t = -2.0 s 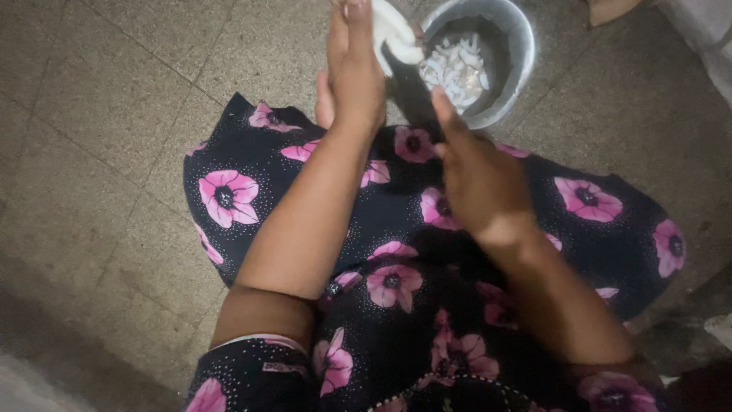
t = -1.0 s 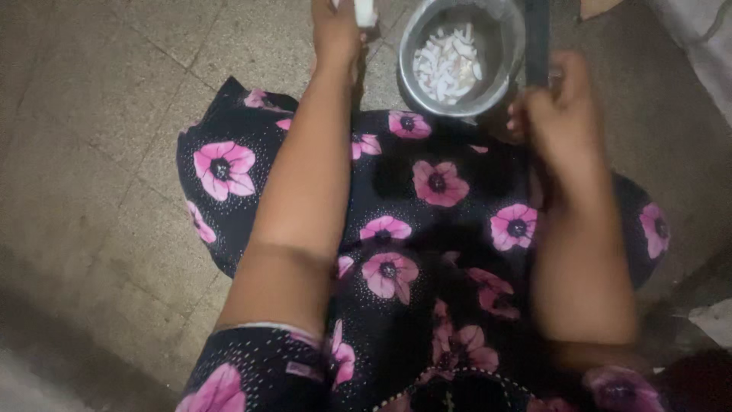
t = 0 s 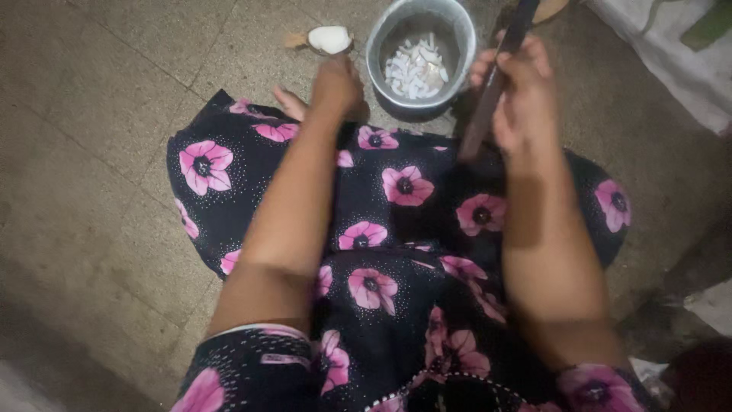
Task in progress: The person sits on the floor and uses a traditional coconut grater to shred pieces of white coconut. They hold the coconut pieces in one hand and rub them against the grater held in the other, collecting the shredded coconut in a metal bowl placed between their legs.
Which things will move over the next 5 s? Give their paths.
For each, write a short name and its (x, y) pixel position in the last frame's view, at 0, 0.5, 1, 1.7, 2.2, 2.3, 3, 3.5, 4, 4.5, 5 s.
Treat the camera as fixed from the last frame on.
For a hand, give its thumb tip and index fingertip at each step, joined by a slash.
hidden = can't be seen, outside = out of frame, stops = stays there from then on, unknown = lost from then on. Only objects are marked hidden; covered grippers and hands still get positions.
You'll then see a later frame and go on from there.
long dark knife: (503, 63) (447, 31) (444, 42) (469, 47) (453, 56) (454, 54) (605, 10) (445, 39) (454, 50) (458, 45) (457, 45)
small white coconut sliver: hidden (413, 47) (446, 84) (458, 90) (457, 102) (459, 98) (481, 22) (433, 80) (452, 96) (451, 91) (451, 87)
left hand: (361, 97)/(347, 75) (413, 59)/(419, 40) (434, 76)/(440, 69) (440, 96)/(452, 94) (448, 111)/(454, 114) (444, 106)/(452, 106) (468, 24)/(472, 15) (417, 83)/(425, 74) (437, 89)/(445, 87) (433, 89)/(446, 84) (433, 86)/(445, 80)
right hand: (505, 52)/(507, 34) (430, 69)/(436, 57) (436, 104)/(444, 78) (447, 110)/(467, 100) (443, 116)/(459, 110) (447, 110)/(454, 108) (610, 42)/(595, 77) (431, 106)/(451, 80) (439, 99)/(433, 100) (439, 96)/(442, 86) (437, 92)/(439, 95)

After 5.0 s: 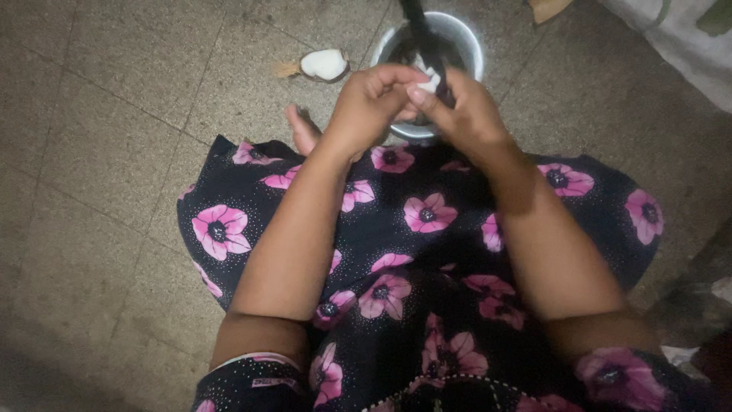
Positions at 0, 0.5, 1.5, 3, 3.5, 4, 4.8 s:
long dark knife: (427, 46) (429, 46) (402, 56) (427, 29) (415, 56) (418, 68) (424, 76)
large coconut chunk: (324, 64) (324, 64) (324, 64) (306, 21) (312, 70) (307, 69) (313, 72)
left hand: (411, 87)/(422, 80) (411, 88)/(419, 78) (413, 92)/(412, 84) (314, 24)/(306, 19) (327, 64)/(309, 41) (332, 54)/(327, 36) (349, 54)/(338, 35)
right hand: (413, 92)/(417, 95) (413, 94)/(412, 94) (414, 99)/(410, 111) (428, 69)/(436, 44) (417, 110)/(417, 52) (417, 112)/(409, 67) (419, 123)/(411, 65)

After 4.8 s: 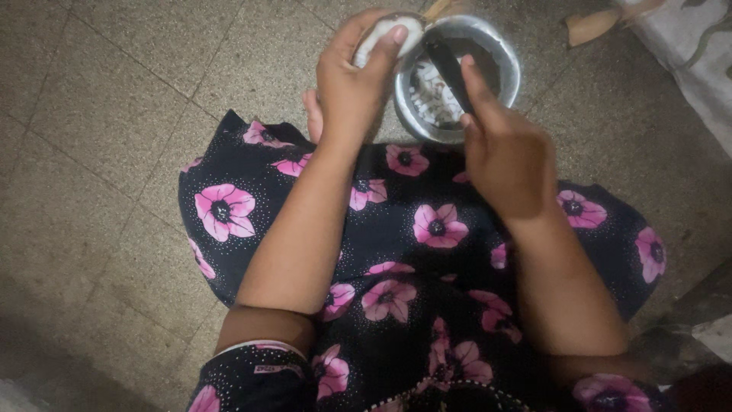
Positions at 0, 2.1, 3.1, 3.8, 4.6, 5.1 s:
long dark knife: (452, 74) (569, 90) stops
large coconut chunk: (388, 41) (605, 100) (422, 28) (438, 27) hidden hidden
left hand: (401, 36)/(392, 15) (548, 112)/(571, 88) (424, 47)/(422, 9) (438, 37)/(433, 39) (443, 47)/(442, 52) (443, 49)/(447, 48)
right hand: (464, 116)/(469, 54) outside outside (473, 7)/outside outside (508, 4)/outside

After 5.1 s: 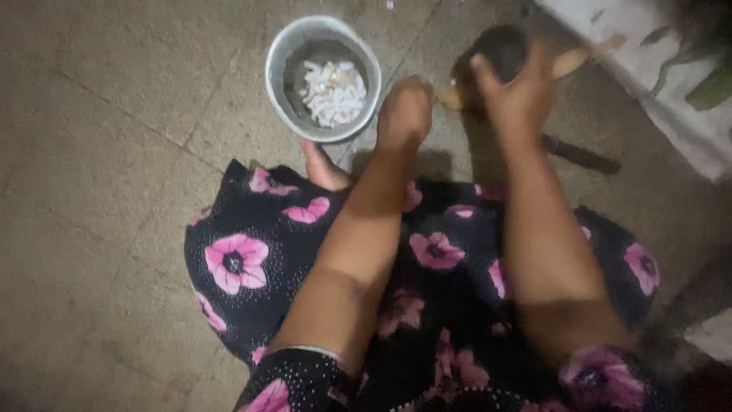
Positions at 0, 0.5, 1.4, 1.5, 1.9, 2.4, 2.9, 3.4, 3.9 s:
long dark knife: (560, 149) (560, 149) (539, 138) (539, 132) (510, 116) (561, 84) (546, 51) (536, 49) (537, 47)
large coconut chunk: hidden hidden (426, 81) (419, 78) (416, 74) (428, 59) (450, 85) (470, 101) (480, 108)
dark round stone: (501, 54) (568, 55) (570, 85) stops
left hand: (423, 94)/(426, 94) (448, 92)/(460, 71) (413, 74)/(428, 69) (407, 74)/(421, 62) (412, 78)/(416, 60) (432, 71)/(429, 45) (459, 86)/(455, 64) (473, 95)/(477, 82) (459, 96)/(479, 95)
right hand: (477, 59)/(536, 29) (539, 59)/(598, 33) (514, 114)/(516, 105) (518, 116)/(520, 109) (505, 129)/(512, 122) (522, 64)/(514, 64) (471, 115)/(496, 88) (459, 115)/(497, 98) (471, 122)/(495, 99)

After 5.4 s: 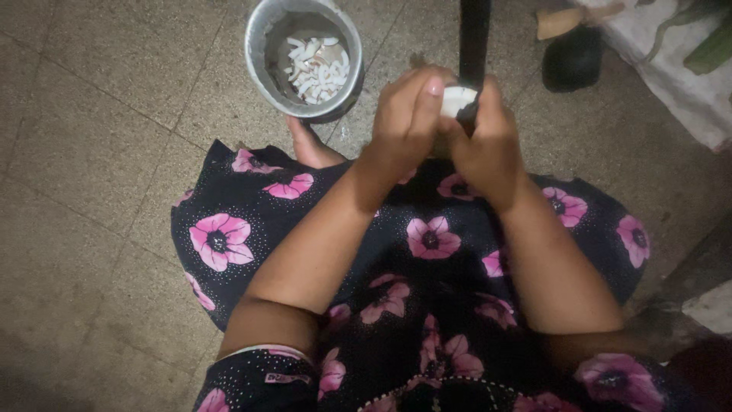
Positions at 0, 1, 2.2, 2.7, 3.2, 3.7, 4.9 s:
long dark knife: (472, 59) (386, 20) (499, 28) (368, 55) (364, 55) (395, 40) (340, 30)
round metal bowl: (303, 56) (303, 56) (423, 85) (378, 99) stops
large coconut chunk: (457, 102) (259, 55) (258, 60) (315, 47) (283, 21) hidden (246, 71)
medium white coconut piece: hidden hidden hidden (356, 82) (352, 80) (366, 61) (312, 70)
left hand: (435, 82)/(451, 84) (224, 18)/(250, 26) (248, 44)/(274, 16) (304, 35)/(317, 32) (283, 16)/(268, 6) outside/(334, 20) (327, 67)/(316, 31)
right hand: (436, 118)/(460, 89) (370, 49)/(387, 50) (484, 76)/(505, 61) (335, 91)/(348, 79) (338, 93)/(351, 78) (360, 56)/(372, 37) (328, 88)/(356, 64)

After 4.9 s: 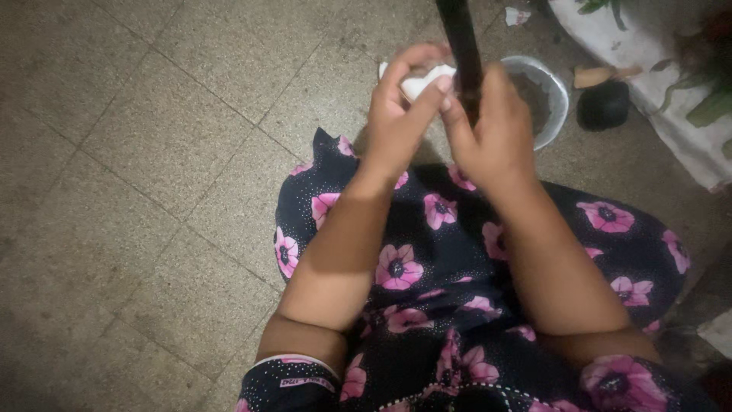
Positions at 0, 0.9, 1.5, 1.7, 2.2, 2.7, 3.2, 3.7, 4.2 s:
long dark knife: (464, 51) (445, 55) (449, 53) (479, 47) (504, 54) (499, 58) (491, 57) (497, 54) (491, 54)
medium white coconut piece: (427, 82) (446, 104) (435, 102) (457, 81) (435, 61) (462, 66) (460, 71) (468, 78) (472, 89)
left hand: (443, 81)/(438, 50) (423, 95)/(407, 27) (405, 84)/(407, 20) (433, 75)/(438, 32) (446, 75)/(423, 26) (454, 75)/(457, 51) (455, 79)/(459, 51) (467, 86)/(472, 54) (468, 95)/(475, 67)
right hand: (440, 98)/(467, 83) (438, 115)/(449, 90) (434, 109)/(438, 97) (450, 92)/(480, 67) (468, 92)/(495, 80) (459, 92)/(494, 82) (441, 109)/(492, 81) (458, 107)/(503, 72) (459, 109)/(505, 81)

